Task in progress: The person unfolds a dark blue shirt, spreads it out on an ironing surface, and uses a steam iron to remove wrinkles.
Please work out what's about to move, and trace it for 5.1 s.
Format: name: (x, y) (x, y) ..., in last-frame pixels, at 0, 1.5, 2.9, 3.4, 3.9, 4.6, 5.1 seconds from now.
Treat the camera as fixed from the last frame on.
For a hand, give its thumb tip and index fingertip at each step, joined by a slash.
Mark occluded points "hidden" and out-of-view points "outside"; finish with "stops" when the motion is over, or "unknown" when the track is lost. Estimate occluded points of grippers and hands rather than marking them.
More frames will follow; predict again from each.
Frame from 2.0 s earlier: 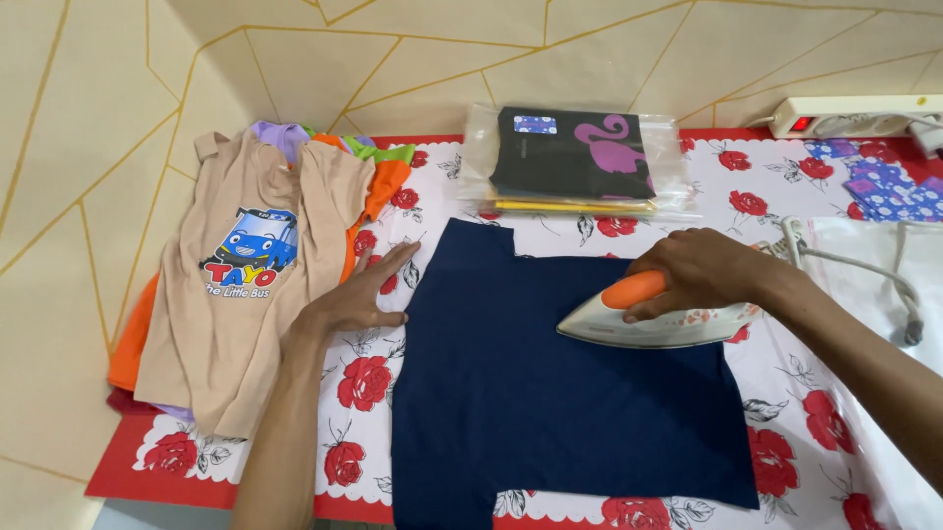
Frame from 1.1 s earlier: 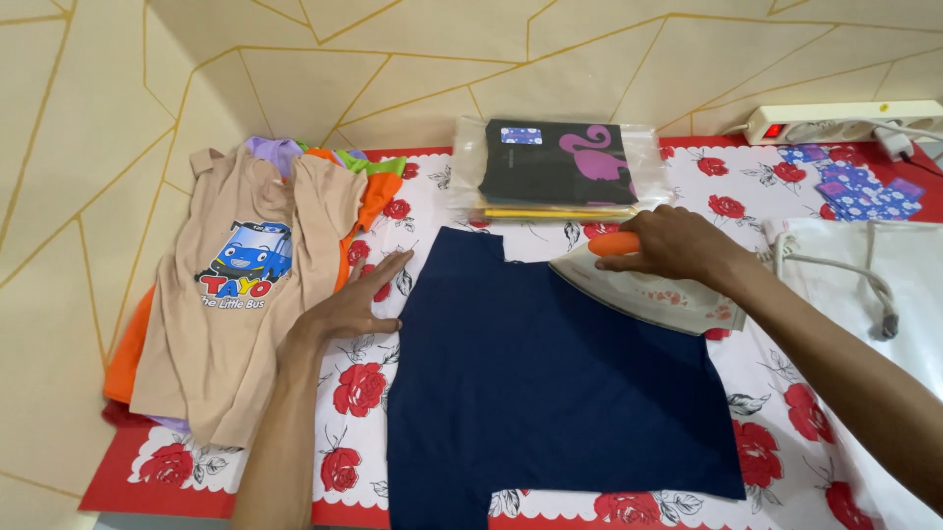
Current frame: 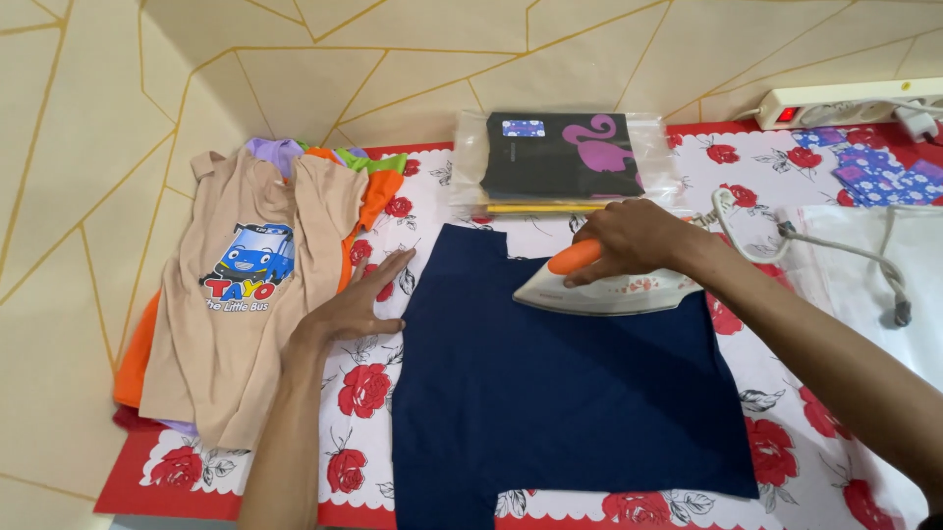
white steam iron with orange handle: (610, 278) (605, 296) (505, 294) (493, 293) (496, 292) (502, 291) (491, 295)
right hand: (565, 285)/(581, 257) (559, 298)/(577, 272) (445, 288)/(476, 264) (437, 289)/(461, 262) (438, 291)/(463, 262) (442, 287)/(469, 261) (440, 298)/(464, 272)

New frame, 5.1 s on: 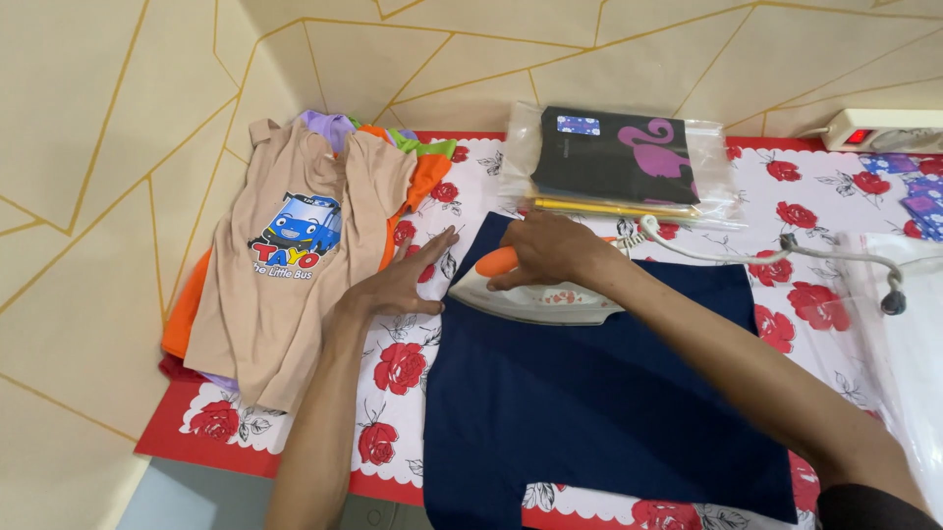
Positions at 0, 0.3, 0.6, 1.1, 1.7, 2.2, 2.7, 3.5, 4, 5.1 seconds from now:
white steam iron with orange handle: (539, 287) (538, 288) (556, 287) (578, 295) (640, 293) (667, 276) (700, 285) (720, 283) (720, 273) (701, 276)
left hand: (446, 314)/(455, 227) (446, 315)/(455, 228) (446, 314)/(454, 227) (445, 315)/(453, 227) (444, 315)/(452, 229) (448, 314)/(456, 228) (446, 316)/(454, 229) (445, 313)/(454, 229) (444, 316)/(453, 230) (581, 409)/(604, 390)
right hand: (489, 284)/(513, 261) (486, 284)/(509, 259) (498, 269)/(530, 251) (533, 299)/(552, 279) (591, 281)/(615, 265) (618, 268)/(641, 250) (663, 284)/(680, 263) (678, 273)/(695, 255) (677, 273)/(696, 250) (650, 264)/(688, 252)

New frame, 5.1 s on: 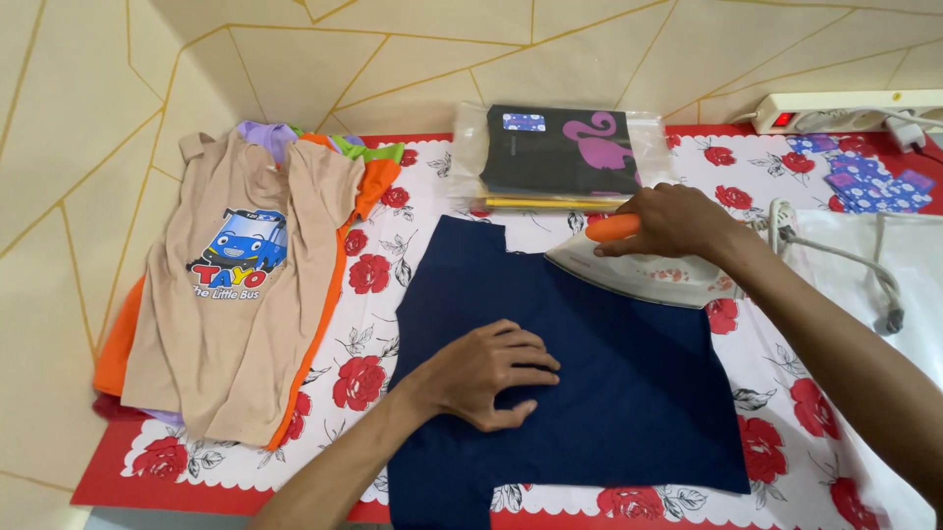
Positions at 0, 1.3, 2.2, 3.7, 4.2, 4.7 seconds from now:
white steam iron with orange handle: (642, 264) (597, 274) (614, 258) (566, 290) (528, 286) (503, 291)
left hand: (535, 404)/(556, 383) (564, 468)/(606, 399) stops
right hand: (595, 255)/(630, 241) (558, 280)/(584, 257) (577, 264)/(607, 245) (521, 292)/(545, 269) (479, 283)/(506, 258) (454, 296)/(472, 261)

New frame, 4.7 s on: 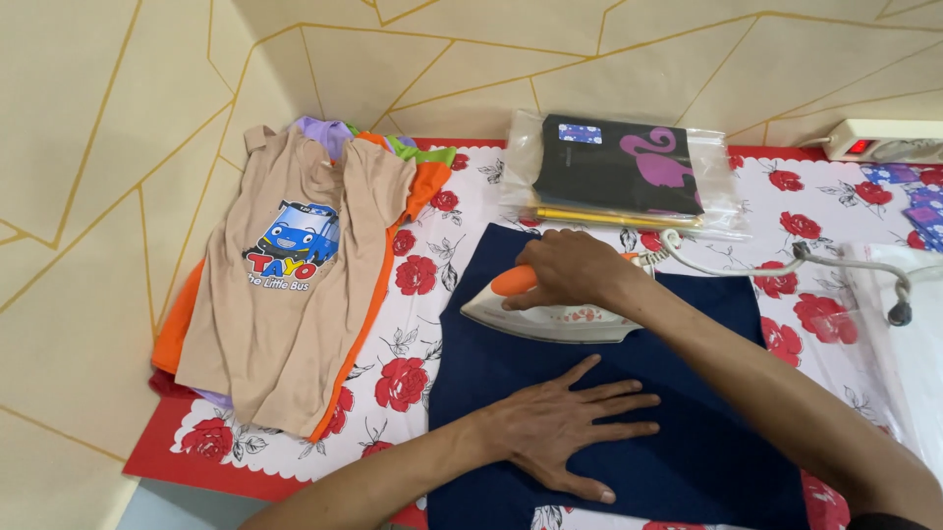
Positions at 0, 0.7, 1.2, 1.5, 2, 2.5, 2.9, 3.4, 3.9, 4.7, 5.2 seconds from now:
white steam iron with orange handle: (553, 305) (537, 295) (539, 297) (571, 280) (619, 249) (573, 253) (568, 246) (568, 243) (566, 243) (577, 243) (570, 250)
left hand: (609, 499)/(660, 427) (609, 499)/(658, 427) (607, 497)/(657, 427) (610, 467)/(653, 413) (611, 494)/(649, 409) stops
right hand: (504, 305)/(522, 271) (483, 285)/(522, 266) (488, 296)/(513, 267) (516, 262)/(569, 259) (571, 230)/(603, 227) (520, 246)/(566, 227) (518, 242)/(561, 223) (513, 227)/(561, 215) (516, 231)/(558, 216) (527, 229)/(574, 220) (523, 252)/(572, 230)

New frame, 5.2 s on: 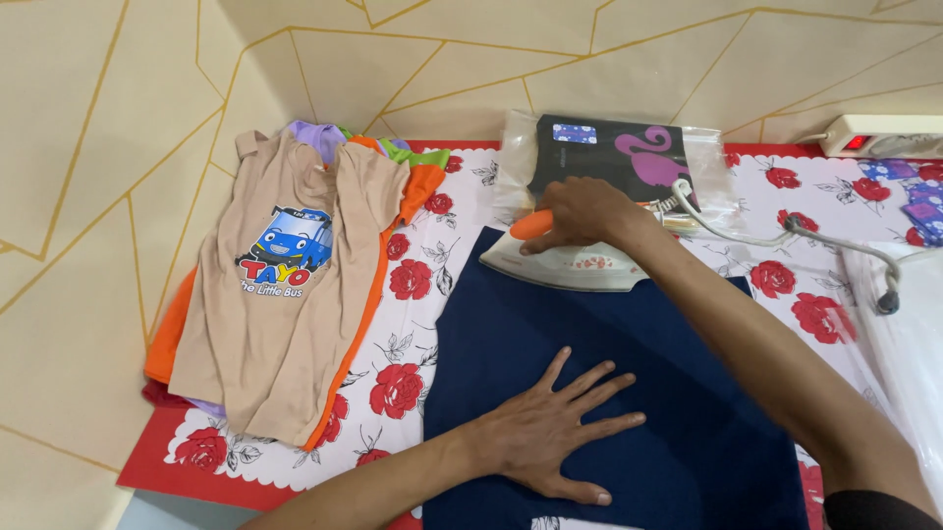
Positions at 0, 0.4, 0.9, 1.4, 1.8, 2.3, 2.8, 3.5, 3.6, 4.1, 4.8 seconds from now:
white steam iron with orange handle: (567, 252) (560, 252) (551, 249) (545, 257) (544, 259) (563, 261) (594, 280) (642, 298) (643, 299) (616, 303) (555, 299)
right hand: (520, 254)/(569, 231) (513, 256)/(549, 230) (499, 241)/(536, 218) (491, 249)/(526, 222) (489, 248)/(529, 228) (508, 244)/(557, 232) (543, 275)/(579, 255) (590, 286)/(632, 273) (592, 284)/(635, 274) (568, 307)/(599, 279) (503, 293)/(535, 266)

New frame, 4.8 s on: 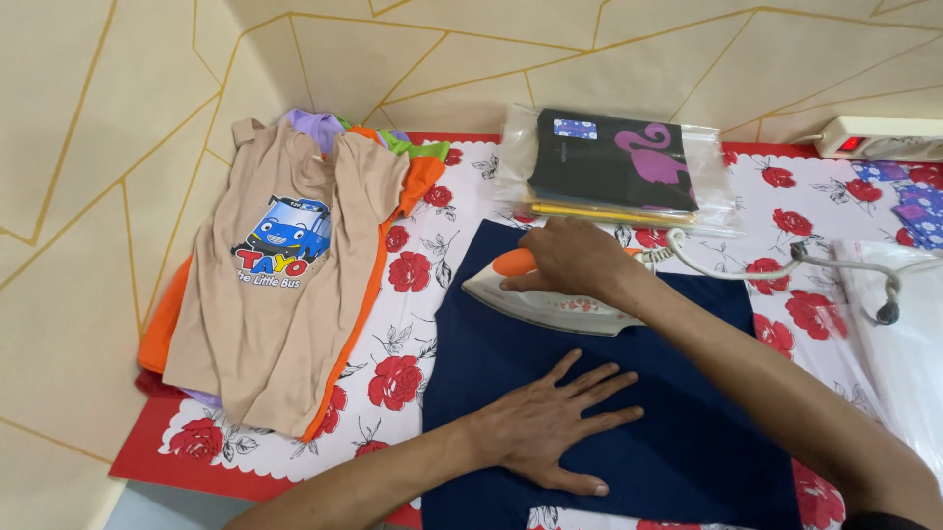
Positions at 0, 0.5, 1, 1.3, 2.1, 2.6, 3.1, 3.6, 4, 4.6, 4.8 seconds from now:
white steam iron with orange handle: (554, 294) (541, 289) (586, 287) (567, 290) (644, 287) (693, 292) (617, 287) (715, 310) (643, 288) (692, 292) (706, 289)
left hand: (605, 493)/(645, 411) (605, 494)/(646, 411) (602, 492)/(644, 410) (605, 493)/(645, 410) (591, 481)/(640, 420) (589, 461)/(631, 404) (488, 281)/(505, 267) (477, 276)/(487, 250) (474, 273)/(486, 247) (479, 276)/(484, 247) (483, 275)/(485, 245)
right hand: (502, 287)/(534, 262) (490, 284)/(522, 260) (539, 281)/(575, 264) (519, 286)/(552, 264) (598, 285)/(625, 259) (649, 292)/(685, 271) (577, 282)/(593, 256) (677, 315)/(689, 291) (598, 286)/(618, 256) (656, 293)/(673, 269) (659, 284)/(683, 260)

